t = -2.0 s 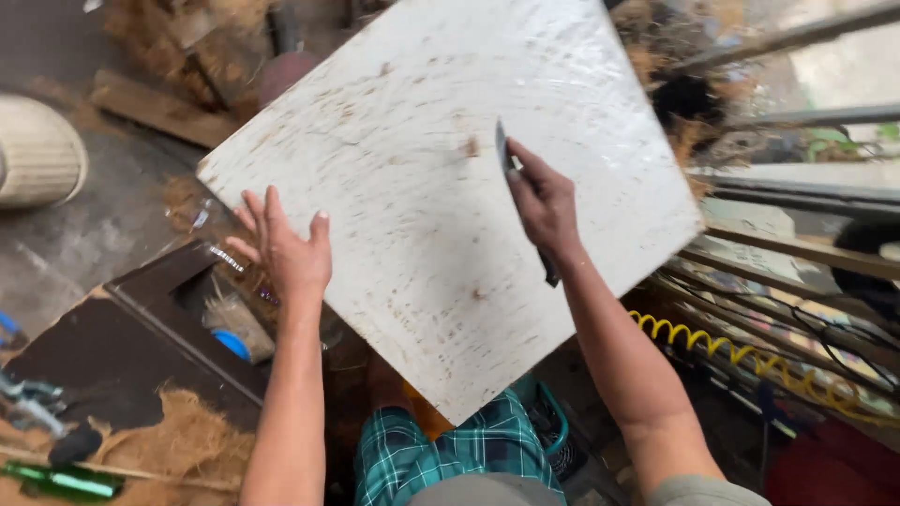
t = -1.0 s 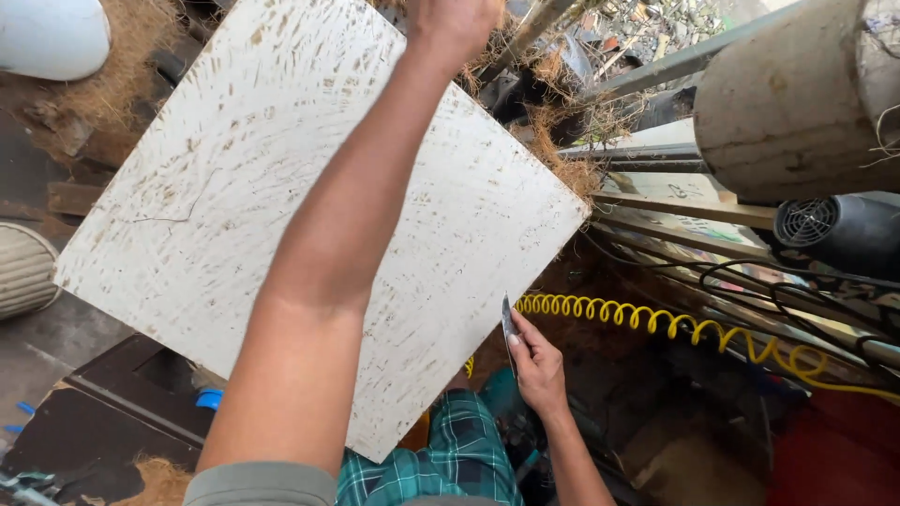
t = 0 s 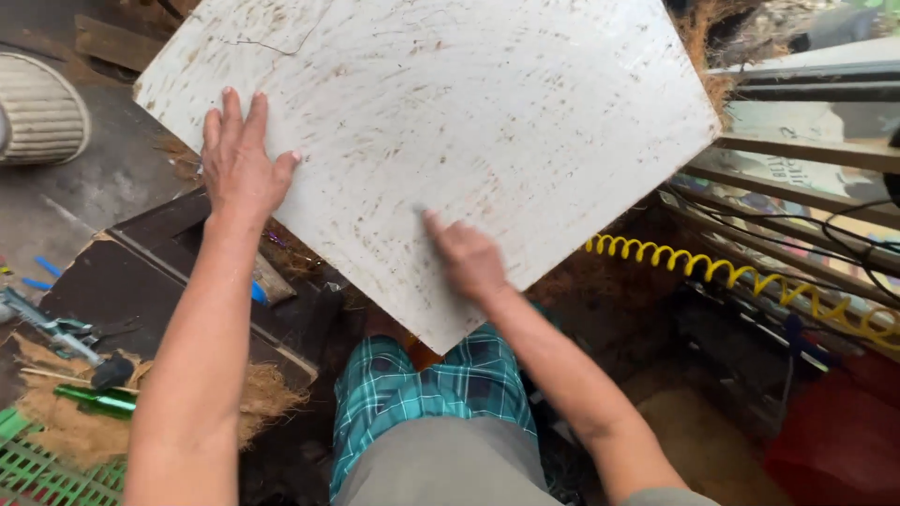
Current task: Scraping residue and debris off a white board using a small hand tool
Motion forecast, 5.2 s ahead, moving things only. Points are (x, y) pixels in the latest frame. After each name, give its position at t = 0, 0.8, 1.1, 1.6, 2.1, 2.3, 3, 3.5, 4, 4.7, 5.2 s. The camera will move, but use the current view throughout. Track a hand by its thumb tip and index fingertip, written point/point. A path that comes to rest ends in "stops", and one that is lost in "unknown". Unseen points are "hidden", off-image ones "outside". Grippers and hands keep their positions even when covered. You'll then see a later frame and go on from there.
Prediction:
black-handled knife: (447, 250) (563, 174) (499, 109) (617, 127) (604, 120) (530, 78) (419, 94) (354, 39) (467, 83) (524, 221) (509, 239)
left hand: (288, 156)/(257, 97) (279, 166)/(248, 100) (275, 165)/(245, 98) (274, 156)/(242, 91) (273, 161)/(240, 94) (273, 162)/(242, 99) (274, 161)/(240, 94) (160, 150)/(138, 120) (276, 147)/(281, 110) (355, 185)/(364, 181) (419, 220)/(422, 221)
right hand: (443, 237)/(432, 212) (574, 154)/(582, 114) (504, 114)/(508, 69) (630, 88)/(660, 60) (600, 85)/(620, 49) (537, 70)/(549, 16) (427, 96)/(412, 41) (362, 54)/outside (473, 82)/(459, 34) (524, 207)/(534, 177) (513, 215)/(522, 189)

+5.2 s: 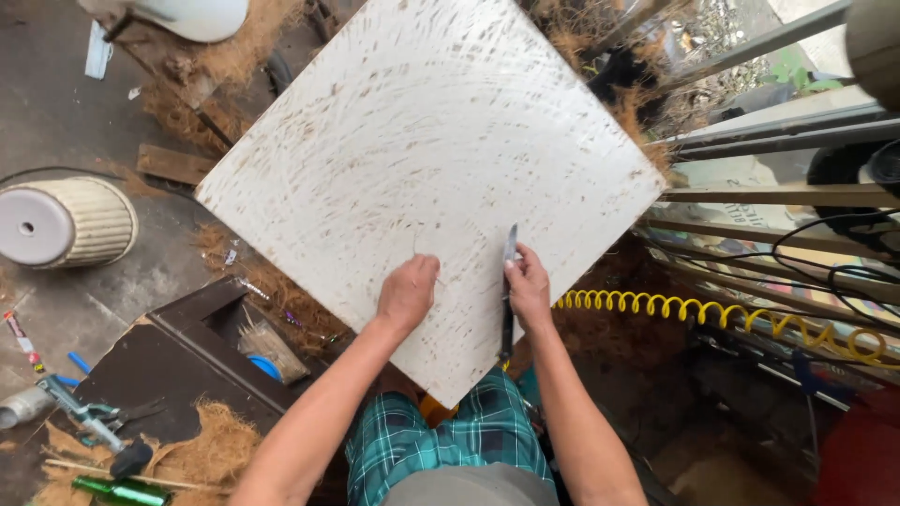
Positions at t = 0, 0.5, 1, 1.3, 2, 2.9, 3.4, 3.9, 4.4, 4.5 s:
black-handled knife: (508, 288) (517, 276) (630, 191) (552, 232) (517, 320) (537, 331) (521, 335) (546, 326) (625, 171) (617, 167)
left hand: (429, 275)/(431, 275) (607, 78)/(650, 8) (374, 191)/(353, 147) (394, 219)/(381, 189) (416, 247)/(422, 238) (434, 228)/(426, 216) (515, 171)/(512, 174) (600, 85)/(586, 49) (345, 221)/(324, 182) (332, 224)/(315, 185)
right hand: (509, 267)/(514, 245) (511, 254)/(515, 243) (626, 190)/(631, 179) (552, 232)/(551, 218) (516, 320)/(516, 293) (535, 314)/(536, 300) (519, 320)/(516, 296) (545, 314)/(535, 291) (623, 186)/(632, 161) (613, 178)/(624, 153)

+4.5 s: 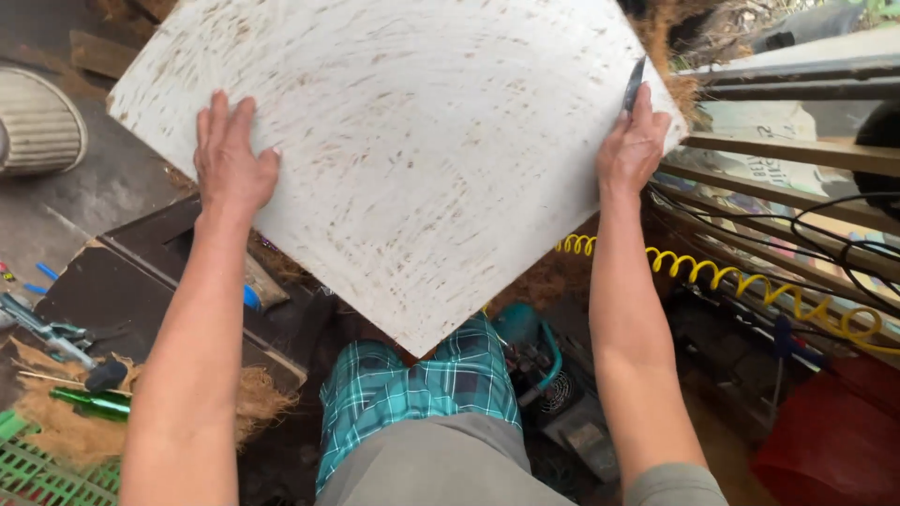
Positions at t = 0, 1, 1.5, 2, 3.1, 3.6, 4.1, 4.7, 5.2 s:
black-handled knife: (630, 101) (356, 249) (352, 228) (443, 172) (493, 210) (503, 218) (496, 259) (469, 234) (467, 309)
left hand: (272, 151)/(247, 98) (197, 114)/(209, 95) (197, 91)/(195, 79) (230, 127)/(226, 132) (282, 173)/(231, 99) (279, 169)/(224, 94) (280, 172)/(225, 98) (280, 176)/(222, 100) (276, 180)/(217, 103)
right hand: (623, 115)/(641, 84) (349, 233)/(307, 223) (359, 233)/(319, 227) (453, 186)/(426, 153) (484, 229)/(478, 202) (502, 244)/(492, 204) (498, 271)/(494, 249) (457, 257)/(454, 224) (465, 304)/(474, 272)

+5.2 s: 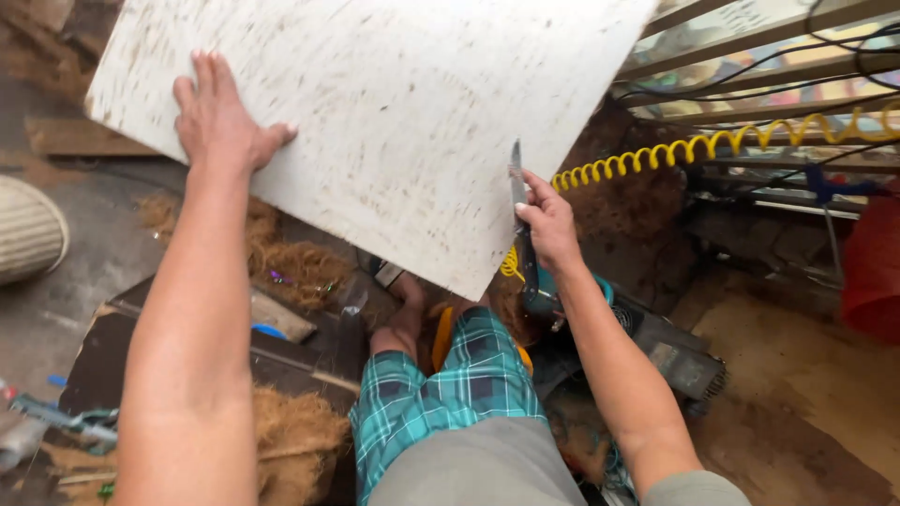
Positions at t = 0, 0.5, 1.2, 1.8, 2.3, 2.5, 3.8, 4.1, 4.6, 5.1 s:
black-handled knife: (522, 211) (605, 142) (571, 221) (653, 89) outside outside outside outside outside outside
left hand: (291, 122)/(210, 48) (294, 122)/(211, 47) (297, 117)/(214, 42) (287, 97)/(215, 36) (382, 29)/outside (384, 25)/outside outside outside outside outside
right hand: (518, 205)/(516, 170) (600, 171)/(613, 141) (578, 236)/(580, 213) (657, 112)/(667, 81) (658, 8)/outside outside outside outside outside outside

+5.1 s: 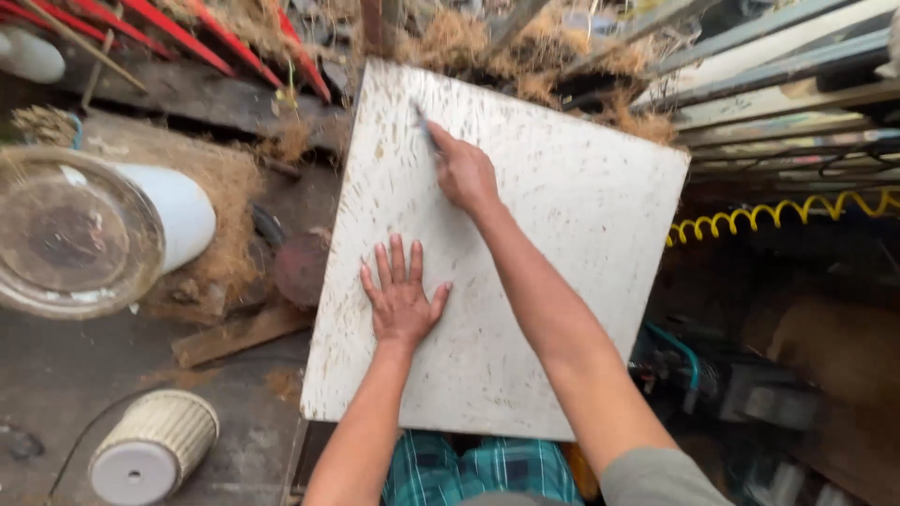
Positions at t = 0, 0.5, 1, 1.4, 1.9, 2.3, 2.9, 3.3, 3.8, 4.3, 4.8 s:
black-handled knife: (433, 141) (547, 137) (653, 260) (600, 240) (621, 233) (609, 258) (514, 265) (591, 251) (520, 247) (495, 280) (489, 284)
left hand: (447, 285)/(416, 242) (447, 286)/(416, 243) (455, 287)/(429, 243) (447, 288)/(429, 245) (411, 307)/(411, 251) (393, 308)/(408, 249) stops
right hand: (439, 158)/(424, 125) (556, 165)/(549, 138) (643, 273)/(656, 252) (608, 265)/(602, 233) (598, 254)/(603, 226) (591, 278)/(607, 255) (522, 288)/(514, 256) (574, 276)/(580, 244) (528, 280)/(525, 244) (508, 298)/(502, 268) (507, 304)/(499, 273)

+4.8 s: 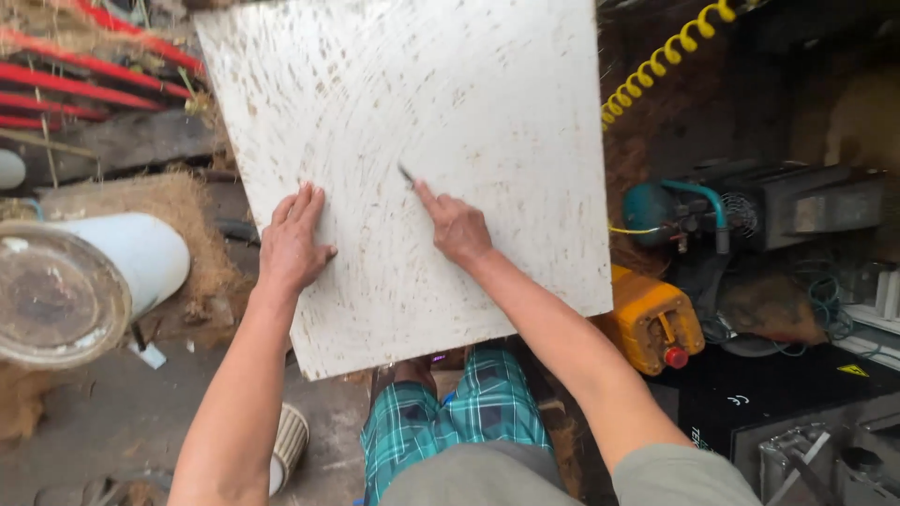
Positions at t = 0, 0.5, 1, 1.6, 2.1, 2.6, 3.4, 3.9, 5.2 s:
black-handled knife: (423, 193) (431, 194) (495, 165) (540, 167) (517, 136) (484, 115) (525, 121) (551, 112) (453, 109)
right hand: (452, 206)/(427, 178) (460, 202)/(440, 174) (510, 191)/(500, 159) (530, 173)/(528, 133) (511, 139)/(513, 94) (490, 131)/(482, 90) (522, 120)/(516, 84) (533, 91)/(536, 56) (474, 118)/(454, 92)

